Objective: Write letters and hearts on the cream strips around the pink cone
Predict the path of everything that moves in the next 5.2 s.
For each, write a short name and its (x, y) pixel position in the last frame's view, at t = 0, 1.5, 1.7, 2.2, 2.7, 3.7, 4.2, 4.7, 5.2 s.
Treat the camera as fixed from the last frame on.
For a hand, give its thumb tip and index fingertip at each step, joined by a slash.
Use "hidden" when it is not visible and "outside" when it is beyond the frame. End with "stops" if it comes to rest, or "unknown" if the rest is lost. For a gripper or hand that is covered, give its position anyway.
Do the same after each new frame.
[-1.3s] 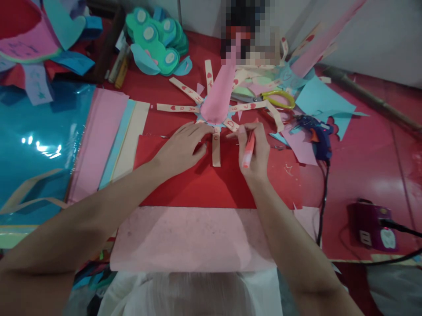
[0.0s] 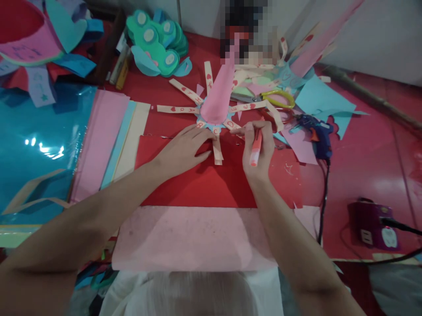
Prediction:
red marker pen: (256, 147) (256, 146) (258, 146) (268, 146) (268, 147) (265, 153) (250, 150) (260, 148) (248, 152)
left hand: (209, 150)/(215, 143) (207, 145)/(217, 147) (208, 144)/(213, 148) (211, 147)/(219, 138) (211, 146)/(217, 144) (212, 151)/(213, 154) (210, 151)/(215, 137) (212, 151)/(215, 140) (209, 150)/(217, 136)
right hand: (251, 125)/(247, 131) (249, 125)/(246, 131) (252, 124)/(248, 131) (262, 121)/(257, 130) (261, 123)/(257, 130) (249, 124)/(237, 132) (234, 130)/(228, 135) (249, 122)/(243, 131) (234, 130)/(230, 139)

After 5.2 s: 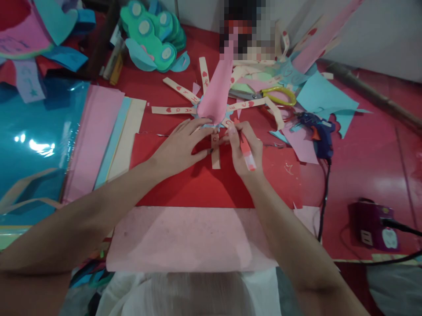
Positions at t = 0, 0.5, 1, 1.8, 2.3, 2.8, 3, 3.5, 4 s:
red marker pen: (247, 151) (257, 150) (260, 139) (259, 138) (256, 140) stops
right hand: (232, 128)/(228, 137) (242, 123)/(232, 131) (249, 116)/(235, 139) (246, 118)/(237, 141) (228, 128)/(239, 147) (226, 131)/(235, 147) (227, 131)/(236, 147) (230, 130)/(239, 147) (231, 132)/(239, 147)

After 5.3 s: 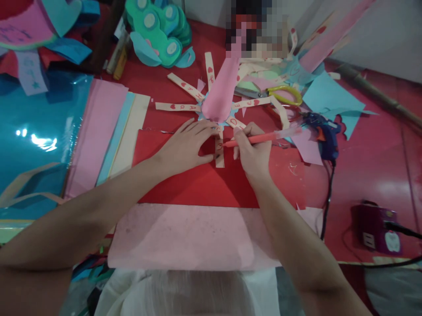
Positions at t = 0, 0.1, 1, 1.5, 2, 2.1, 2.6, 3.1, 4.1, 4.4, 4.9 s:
right hand: (234, 130)/(242, 146) (234, 129)/(243, 145) (227, 129)/(238, 145) (225, 129)/(236, 146) (229, 132)/(239, 148) (230, 132)/(239, 148) (231, 134)/(241, 148) (232, 127)/(240, 144) (230, 133)/(240, 148) (230, 129)/(240, 145) (226, 131)/(238, 147)

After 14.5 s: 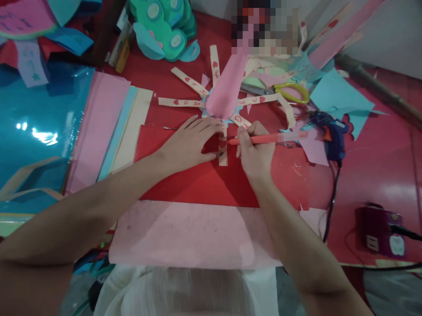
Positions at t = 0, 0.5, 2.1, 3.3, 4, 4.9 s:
red marker pen: (268, 139) (267, 138) (237, 151) (228, 149) (228, 149) (250, 148)
pink paper cone with cream strips: (226, 92) (225, 93) (225, 93) (234, 89) (238, 89) (234, 88)
left hand: (214, 151)/(223, 136) (214, 151)/(223, 136) (188, 110)/(195, 106) (190, 118)/(197, 108) (197, 122)/(210, 122) (192, 110)/(194, 121)
right hand: (240, 127)/(248, 144) (239, 130)/(249, 144) (224, 135)/(225, 127) (222, 137)/(224, 136) (223, 137)/(223, 133) (249, 128)/(244, 126)

